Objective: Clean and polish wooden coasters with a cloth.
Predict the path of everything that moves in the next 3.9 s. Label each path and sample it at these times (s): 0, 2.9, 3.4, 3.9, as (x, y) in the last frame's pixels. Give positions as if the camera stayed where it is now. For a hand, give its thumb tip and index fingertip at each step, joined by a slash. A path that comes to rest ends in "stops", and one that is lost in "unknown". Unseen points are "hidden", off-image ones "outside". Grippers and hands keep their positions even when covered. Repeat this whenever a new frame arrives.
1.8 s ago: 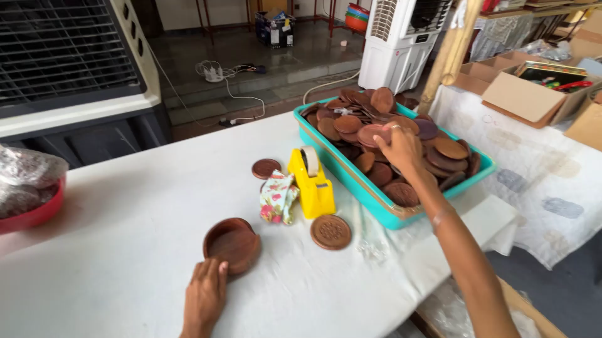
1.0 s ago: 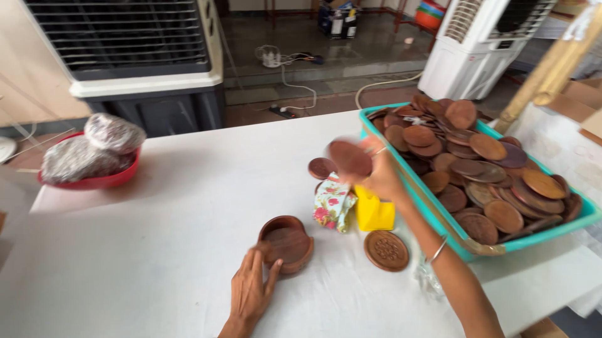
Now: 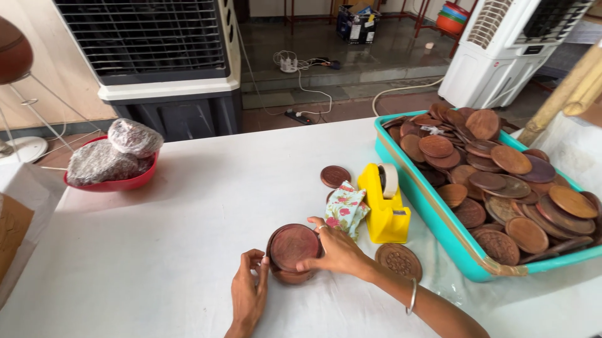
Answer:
reddish wooden coaster: hidden hidden (283, 227) (283, 262)
dark brown carved coaster: hidden hidden (278, 249) (225, 257)
plain red-brown coaster: (294, 248) (452, 206) stops
right hand: (300, 274)/(311, 218) (435, 121)/(437, 115) (314, 224)/(302, 221) (301, 252)/(295, 249)

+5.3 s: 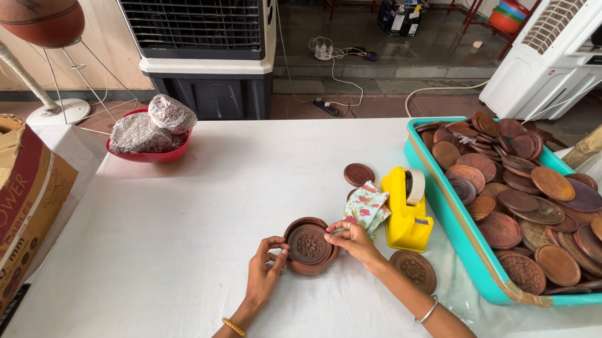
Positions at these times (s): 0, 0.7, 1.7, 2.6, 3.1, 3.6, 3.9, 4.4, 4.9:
small dark wooden coaster: (358, 175) (361, 178) (492, 174) (502, 186) stops
dark purplish coaster: hidden hidden hidden hidden (545, 203) (389, 229) (318, 243) (312, 243) (312, 243)
left hand: (285, 253)/(283, 243) (315, 283)/(308, 268) (306, 277)/(304, 268) (303, 275)/(300, 268) (306, 274)/(301, 264) (310, 274)/(306, 266) (281, 250)/(279, 239) (304, 265)/(303, 248) (308, 279)/(306, 254)
right hand: (327, 238)/(328, 233) (352, 195)/(360, 184) (475, 180)/(500, 169) (576, 228)/outside (545, 208)/(592, 196) (407, 211)/(413, 208) (329, 226)/(328, 216) (337, 232)/(337, 224) (531, 191)/(544, 189)

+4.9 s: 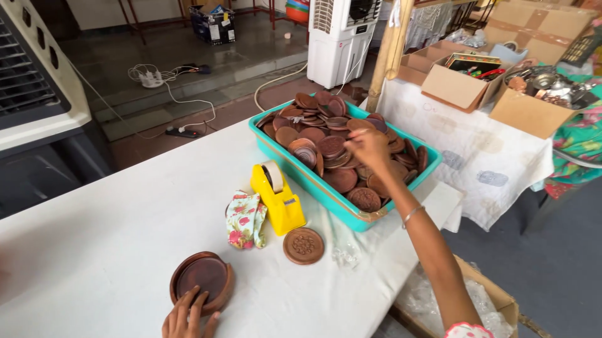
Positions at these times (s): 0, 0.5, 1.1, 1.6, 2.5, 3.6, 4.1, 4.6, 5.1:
light brown carved coaster: (304, 246) (304, 246) (304, 246) (304, 246) (304, 246) (198, 276) (194, 281) (195, 276) (187, 275)
large reddish rimmed coaster: hidden (371, 130) (203, 273) (198, 277) (274, 283) stops
left hand: (217, 314)/(204, 293) (217, 313)/(204, 291) (200, 309)/(168, 290) (206, 311)/(188, 292) (207, 312)/(186, 288) (171, 308)/(148, 296) (181, 306)/(156, 294) (182, 304)/(173, 307) (180, 304)/(178, 301)
right hand: (345, 146)/(352, 140) (369, 126)/(378, 133) (214, 253)/(217, 254) (210, 266)/(216, 258) (273, 254)/(273, 249) (209, 299)/(204, 247) (203, 305)/(200, 254) (201, 275)/(223, 252) (196, 280)/(206, 252)

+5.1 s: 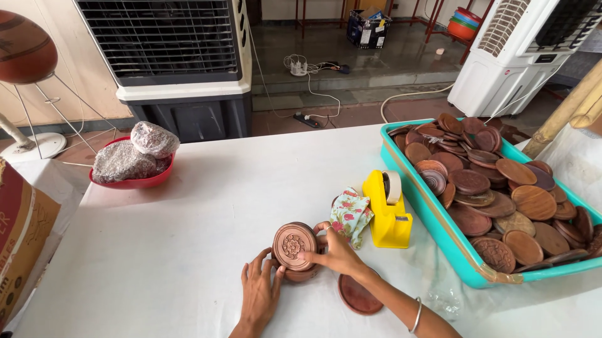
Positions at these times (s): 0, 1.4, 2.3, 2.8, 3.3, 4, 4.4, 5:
round wooden coaster holder: (297, 258) (297, 258) (297, 258) (297, 258) (297, 258) (276, 261) (268, 258) (236, 249)
light brown carved coaster: (294, 246) (315, 228) stops
reddish wooden coaster: hidden (279, 259) (278, 257) (279, 261) (278, 261) (324, 218) stops
large reddish rimmed coaster: (360, 293) (360, 293) (360, 293) (360, 293) (360, 293) (360, 293) (360, 293) (417, 273)
left hand: (283, 267)/(279, 264) (255, 256)/(253, 261) (253, 255)/(255, 261) (255, 256)/(262, 263) (256, 256)/(259, 264) (292, 279)/(278, 268) (291, 280)/(280, 279) (258, 269)/(253, 253)
right hand: (302, 254)/(314, 233) (301, 247)/(315, 249) (286, 279)/(292, 255) (287, 276)/(294, 254) (294, 269)/(300, 247) (332, 218)/(336, 208) (323, 243)/(329, 216) (385, 275)/(382, 259)

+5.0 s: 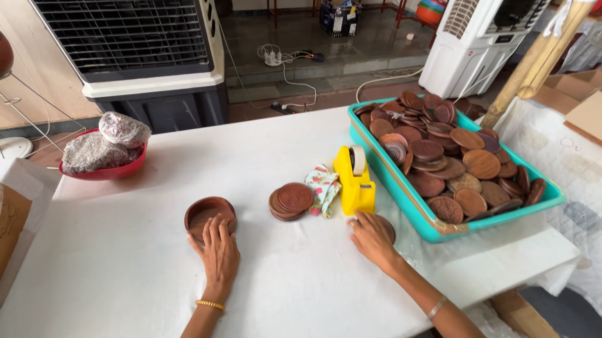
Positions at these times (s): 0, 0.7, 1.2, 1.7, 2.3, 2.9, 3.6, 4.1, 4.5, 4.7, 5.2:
floral cloth: (323, 189) (329, 190) (329, 187) (282, 231) (284, 240) (283, 224) (289, 230) (265, 249) (278, 227) (277, 224) (278, 240)
reddish wooden coaster: (295, 197) (295, 197) (302, 200) (291, 215) (275, 237) (272, 220) (282, 230) stops
left hand: (232, 236)/(226, 222) (306, 212)/(286, 192) (303, 215)/(303, 198) (284, 245)/(278, 230) (277, 263)/(276, 240) (272, 247)/(274, 228) (279, 248)/(285, 228) (281, 255)/(282, 243) (284, 248)/(283, 230) (284, 252)/(282, 233) (280, 254)/(281, 247)
right hand: (349, 234)/(346, 220) (327, 197)/(330, 190) (337, 188)/(343, 186) (277, 250)/(280, 236) (286, 247)/(285, 226) (290, 225)/(291, 215) (297, 229)/(291, 216) (282, 255)/(265, 260) (292, 231)/(289, 222) (292, 234)/(292, 222) (286, 247)/(279, 233)

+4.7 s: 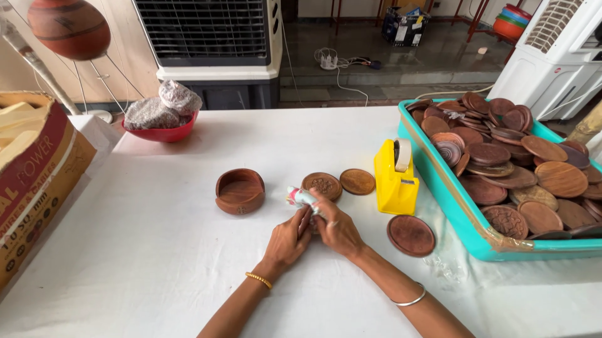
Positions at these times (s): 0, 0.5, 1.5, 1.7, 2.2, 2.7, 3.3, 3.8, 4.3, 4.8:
floral cloth: (304, 200) (302, 215) (311, 206) (315, 207) (303, 207) (319, 202) (307, 212) (300, 202) (294, 214) (298, 209)
left hand: (307, 230)/(308, 211) (303, 234)/(304, 227) (305, 223)/(308, 214) (313, 222)/(308, 215) (301, 237)/(303, 232) (310, 224)/(312, 209) (308, 225)/(309, 208) (301, 232)/(306, 222) (303, 234)/(304, 226) (306, 231)/(307, 222)
right hand: (318, 213)/(320, 199) (309, 225)/(304, 207) (320, 211)/(320, 205) (326, 205)/(327, 210) (309, 222)/(301, 216) (330, 203)/(328, 193) (321, 211)/(319, 197) (313, 218)/(306, 206) (315, 220)/(305, 209) (320, 219)/(312, 208)

